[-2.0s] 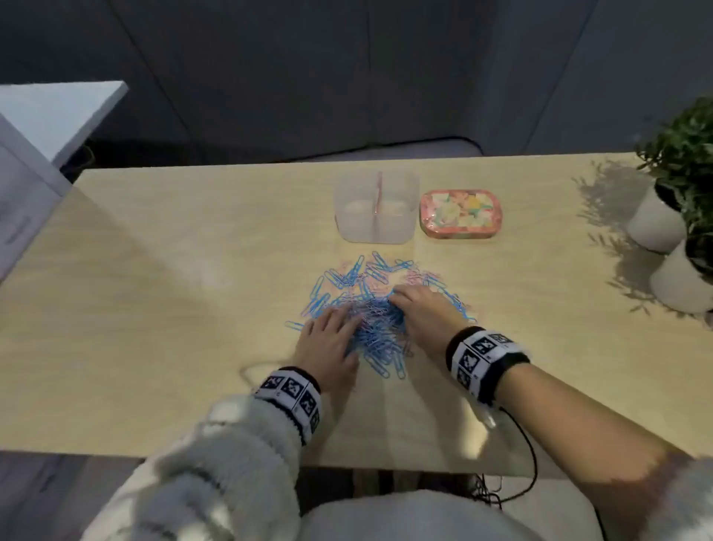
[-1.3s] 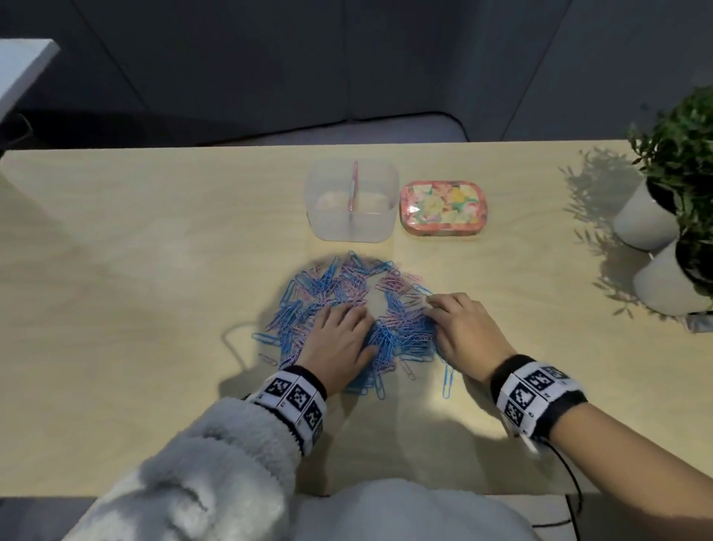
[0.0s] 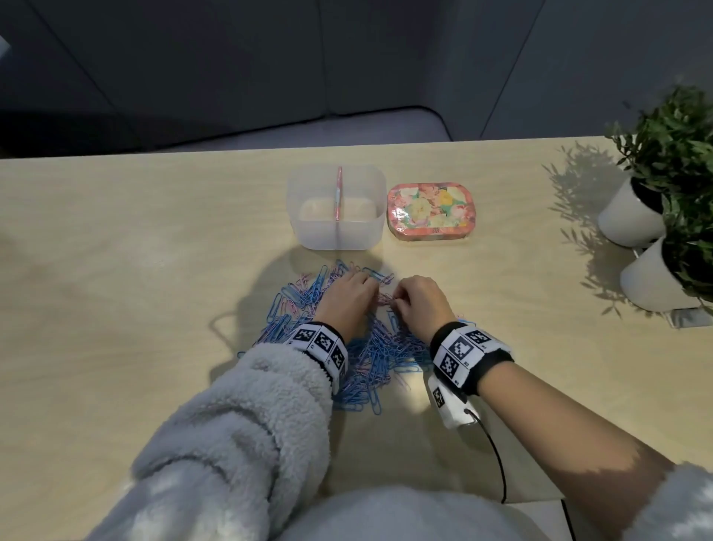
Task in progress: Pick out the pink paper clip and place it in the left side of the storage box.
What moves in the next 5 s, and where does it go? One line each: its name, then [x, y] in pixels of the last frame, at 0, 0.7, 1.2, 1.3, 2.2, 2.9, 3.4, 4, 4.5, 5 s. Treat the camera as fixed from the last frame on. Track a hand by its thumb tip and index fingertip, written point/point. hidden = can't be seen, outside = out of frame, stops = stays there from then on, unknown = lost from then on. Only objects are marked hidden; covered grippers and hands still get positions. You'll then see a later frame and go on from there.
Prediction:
pink paper clip: [385, 299] [322, 205] hidden hidden hidden hidden hidden hidden hidden hidden
left hand: [368, 304]/[373, 292] [308, 267]/[310, 268] [318, 196]/[310, 211] [320, 202]/[318, 210] [361, 273]/[363, 264] [348, 276]/[350, 267] [329, 285]/[322, 298] [329, 278]/[327, 275] [342, 279]/[345, 274] [321, 225]/[320, 228]
right hand: [395, 299]/[396, 304] [319, 192]/[321, 201] [400, 263]/[385, 267] [387, 275]/[379, 273] [396, 282]/[394, 283] [398, 308]/[388, 304] [354, 284]/[355, 288] [367, 296]/[365, 287] [401, 270]/[394, 272] [363, 271]/[368, 272]

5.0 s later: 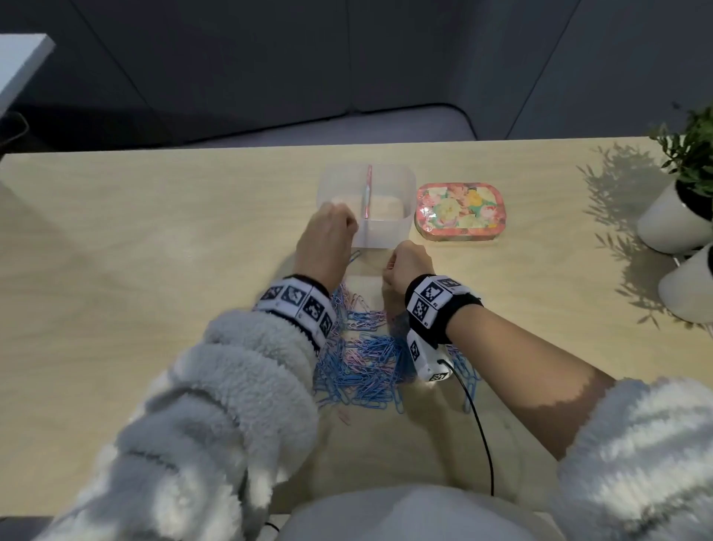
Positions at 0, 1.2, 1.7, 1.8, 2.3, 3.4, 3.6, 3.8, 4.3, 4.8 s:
pink paper clip: hidden hidden hidden hidden [375, 303] [375, 223] [360, 195] hidden hidden hidden
blue paper clip: hidden hidden [393, 273] [400, 278] [433, 280] hidden hidden hidden hidden hidden
left hand: [351, 223]/[349, 226] [315, 314]/[312, 299] [329, 298]/[326, 293] [338, 298]/[331, 292] [296, 281]/[296, 277] [346, 302]/[349, 296] [341, 299]/[349, 289] [346, 300]/[351, 293] [327, 190]/[331, 199] [327, 290]/[323, 280]
right hand: [389, 270]/[394, 271] [334, 296]/[320, 295] [393, 284]/[396, 279] [402, 284]/[407, 282] [392, 304]/[373, 293] [379, 235]/[384, 238] [361, 201]/[366, 205] [363, 190]/[353, 192] [388, 306]/[377, 305] [387, 312]/[380, 309]

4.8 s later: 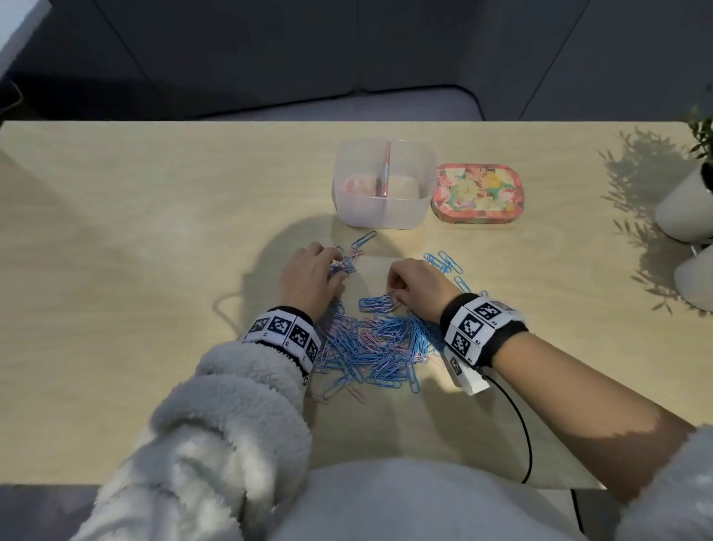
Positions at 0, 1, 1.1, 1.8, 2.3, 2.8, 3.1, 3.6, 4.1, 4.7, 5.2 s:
pink paper clip: hidden [346, 268] [346, 268] [346, 268] [346, 268] [345, 271] [344, 273] [343, 277] [351, 231] [361, 167] hidden
left hand: [343, 269]/[338, 259] [310, 281]/[321, 273] [314, 279]/[322, 275] [305, 275]/[302, 274] [301, 296]/[298, 294] [324, 279]/[314, 272] [328, 279]/[325, 273] [333, 275]/[332, 267] [329, 276]/[335, 269] [347, 166]/[356, 163] [342, 259]/[345, 258]
right hand: [402, 293]/[394, 290] [363, 270]/[363, 268] [369, 270]/[370, 271] [350, 206]/[346, 209] [365, 279]/[362, 281] [339, 295]/[344, 279] [350, 283]/[346, 280] [367, 289]/[368, 287] [358, 170]/[353, 173] [407, 272]/[403, 275] [397, 295]/[382, 290]

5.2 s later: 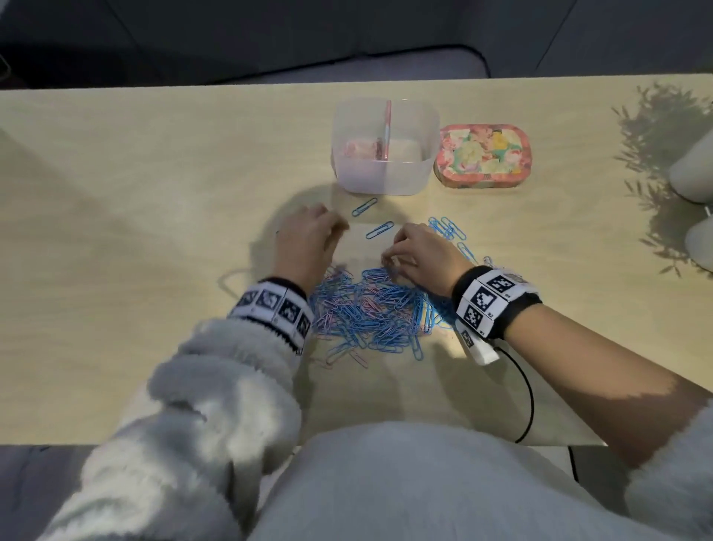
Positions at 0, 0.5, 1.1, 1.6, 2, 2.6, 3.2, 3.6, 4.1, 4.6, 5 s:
pink paper clip: hidden hidden hidden hidden hidden hidden [384, 275] [384, 275] [384, 275] [386, 185] hidden
blue paper clip: hidden hidden hidden hidden hidden [376, 279] [386, 271] [399, 248] [405, 245] [411, 242] [411, 242]
left hand: [342, 226]/[346, 225] [364, 278]/[360, 276] [336, 265]/[339, 261] [344, 268]/[342, 267] [340, 267]/[344, 268] [307, 220]/[302, 244] [317, 238]/[312, 241] [308, 243]/[305, 258] [320, 264]/[322, 259] [311, 239]/[308, 243] [317, 155]/[327, 158]
right hand: [399, 262]/[384, 258] [403, 262]/[404, 265] [388, 274]/[385, 264] [391, 263]/[388, 256] [400, 251]/[385, 254] [380, 271]/[387, 268] [398, 240]/[390, 239] [401, 252]/[405, 255] [391, 272]/[393, 271] [386, 183]/[386, 193] [375, 131]/[362, 116]

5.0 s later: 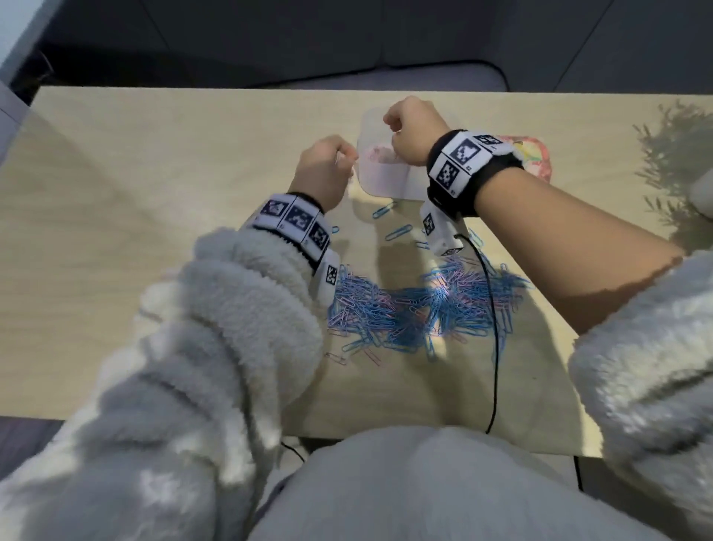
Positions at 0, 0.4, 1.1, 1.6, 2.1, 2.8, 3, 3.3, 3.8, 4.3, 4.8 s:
blue paper clip: hidden hidden hidden hidden [315, 247] [315, 247] [315, 247] [316, 248] [358, 226] stops
blue paper clip: hidden hidden hidden hidden hidden hidden hidden hidden [328, 250] [354, 231] [372, 240]
left hand: [344, 157]/[353, 160] [384, 134]/[392, 121] [315, 320]/[319, 313] [317, 272]/[308, 267] [277, 258]/[277, 255] [312, 272]/[307, 270] [306, 279]/[305, 273] [308, 277]/[305, 272] [306, 268]/[307, 264] [296, 231]/[309, 238] [329, 251]/[323, 256]
right hand: [399, 137]/[387, 123] [438, 171]/[417, 165] [376, 303]/[377, 301] [362, 267]/[365, 266] [380, 232]/[368, 238] [348, 262]/[347, 264] [352, 235]/[343, 239] [321, 250]/[317, 244] [362, 229]/[354, 229] [365, 228]/[364, 231] [368, 267]/[373, 266]

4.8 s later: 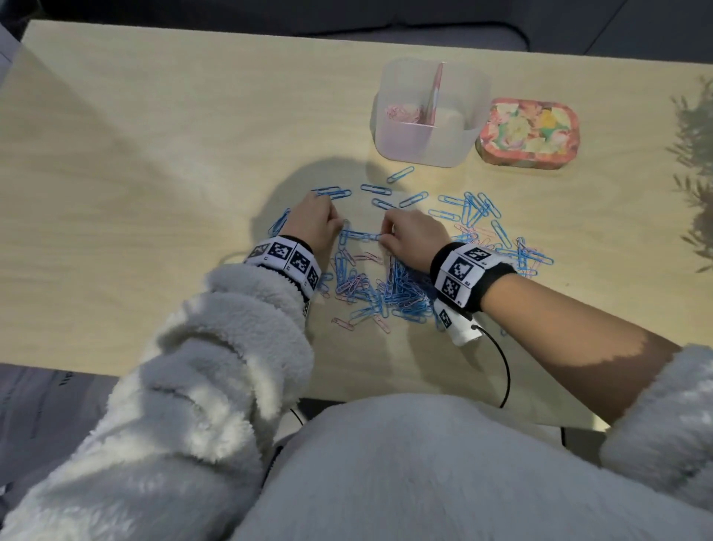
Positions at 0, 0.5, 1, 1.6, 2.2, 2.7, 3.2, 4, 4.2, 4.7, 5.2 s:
pink paper clip: hidden [354, 259] [399, 179] hidden hidden hidden hidden hidden hidden hidden hidden
left hand: [341, 215]/[334, 220] [311, 235]/[318, 245] [337, 259]/[328, 256] [324, 234]/[320, 240] [334, 267]/[328, 265] [380, 116]/[379, 118] [396, 116]/[410, 103] [288, 264]/[292, 260] [322, 290]/[321, 285] [313, 280]/[316, 278] [351, 297]/[345, 288]
right hand: [381, 234]/[386, 233] [352, 255]/[358, 251] [401, 179]/[407, 185] [402, 103]/[387, 98] [371, 271]/[370, 269] [425, 255]/[421, 255] [433, 230]/[429, 247] [397, 224]/[402, 225] [373, 240]/[364, 241] [369, 254]/[373, 258] [375, 268]/[373, 271]

